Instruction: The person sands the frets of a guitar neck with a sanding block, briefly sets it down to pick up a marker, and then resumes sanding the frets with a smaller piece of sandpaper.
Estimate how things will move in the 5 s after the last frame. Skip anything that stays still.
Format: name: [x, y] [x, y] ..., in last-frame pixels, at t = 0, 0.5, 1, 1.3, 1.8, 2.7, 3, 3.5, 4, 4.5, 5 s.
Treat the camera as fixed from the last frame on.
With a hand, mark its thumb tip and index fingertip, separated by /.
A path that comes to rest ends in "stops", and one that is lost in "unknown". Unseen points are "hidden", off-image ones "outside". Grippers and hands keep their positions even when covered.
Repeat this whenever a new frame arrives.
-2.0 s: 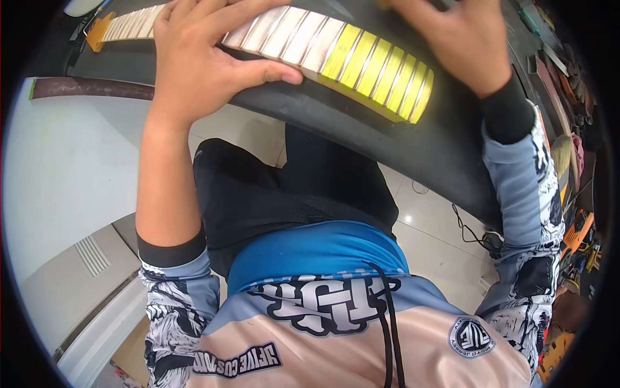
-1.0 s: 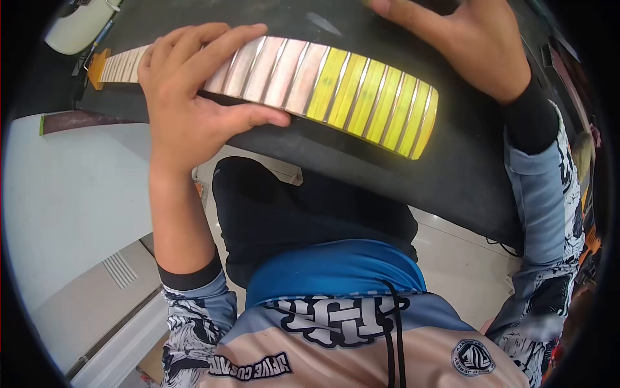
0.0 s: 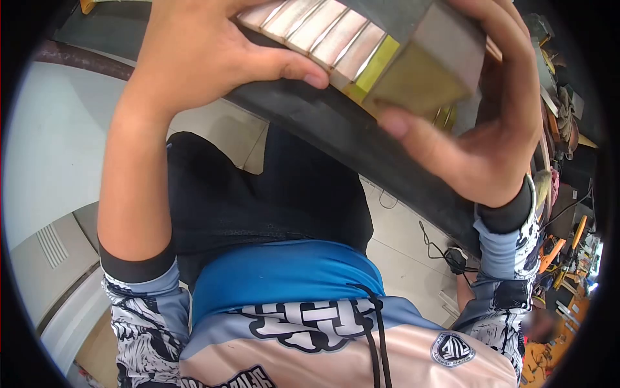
grey and yellow sanding block: [429, 63] [444, 61] [438, 57] [428, 88] [459, 17] [458, 32] [486, 20] [487, 30] [503, 36] [480, 66] [483, 32]
left hand: [314, 91]/outside [321, 90]/outside [301, 68]/outside [308, 89]/outside [305, 85]/outside [314, 86]/outside [313, 91]/outside [324, 107]/outside [333, 110]/outside [333, 104]/outside [329, 105]/outside
right hand: [397, 99]/outside [393, 112]/outside [412, 89]/[456, 2] [403, 106]/[448, 8] [436, 39]/outside [428, 52]/outside [459, 35]/outside [460, 46]/[502, 2] [462, 39]/outside [437, 136]/[491, 18] [449, 60]/outside

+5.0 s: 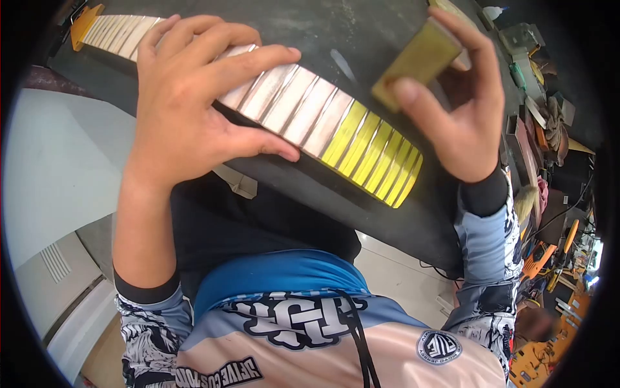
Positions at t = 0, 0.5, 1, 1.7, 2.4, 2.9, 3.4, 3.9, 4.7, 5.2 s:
grey and yellow sanding block: [418, 62] [453, 73] [413, 132] [440, 92] [461, 90] [430, 110] [442, 107] [473, 83] [413, 192] [430, 153]
left hand: [276, 152]/[281, 52] [301, 156]/[306, 52] [297, 156]/[297, 51] [302, 160]/[303, 52] [294, 158]/[299, 57] [320, 146]/[333, 61] [315, 150]/[324, 64] [300, 150]/[319, 54] [301, 137]/[298, 57] [306, 139]/[299, 59]
right hand: [378, 100]/[425, 13] [421, 106]/[464, 28] [389, 169]/[424, 52] [406, 137]/[439, 28] [439, 159]/[501, 44] [393, 203]/[474, 78] [412, 172]/[480, 67] [448, 123]/[492, 34] [398, 162]/[449, 101] [407, 152]/[443, 82]

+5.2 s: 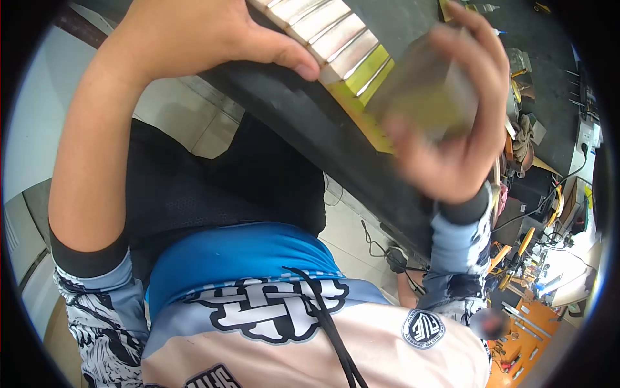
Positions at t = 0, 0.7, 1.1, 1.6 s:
grey and yellow sanding block: [423, 92] [424, 57] [417, 73] [412, 73]
right hand: [397, 90]/[446, 28] [372, 88]/[410, 7] [369, 94]/[411, 9] [375, 108]/[395, 5]

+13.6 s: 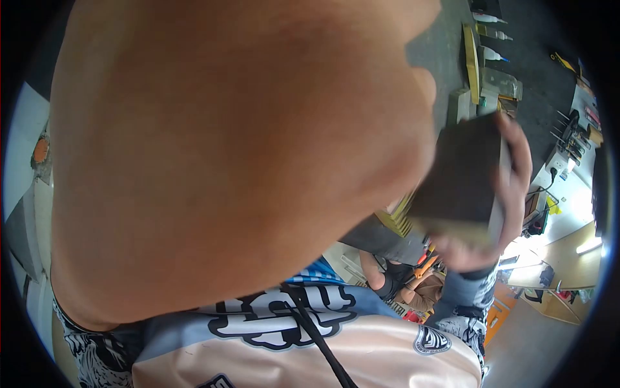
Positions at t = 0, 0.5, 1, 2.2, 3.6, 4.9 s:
grey and yellow sanding block: [461, 179] [493, 139] [445, 158] [394, 157] hidden [434, 170]
right hand: [439, 246]/[498, 155] [467, 181]/[521, 121] [395, 189]/[478, 134] [350, 151]/[426, 153] [463, 117]/[510, 117] [382, 175]/[484, 145]

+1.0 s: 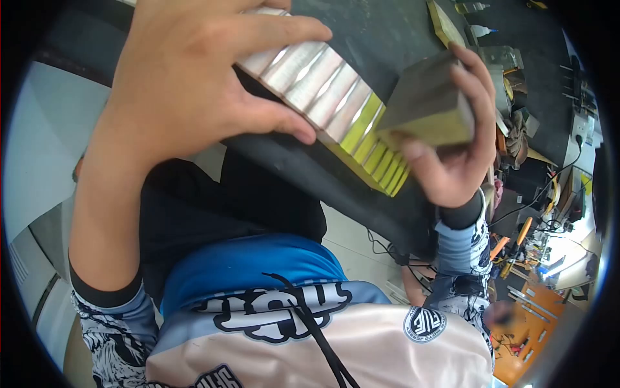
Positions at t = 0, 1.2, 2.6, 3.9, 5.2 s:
grey and yellow sanding block: [428, 103] [376, 112] hidden [414, 110] [401, 81]
left hand: [285, 101]/[298, 27] [260, 95]/[276, 12] [277, 106]/[300, 16] [278, 97]/[296, 7] [272, 102]/[289, 14]
right hand: [394, 151]/[447, 67] [340, 121]/[394, 91] [445, 74]/[490, 59] [370, 131]/[444, 63] [362, 103]/[428, 49]

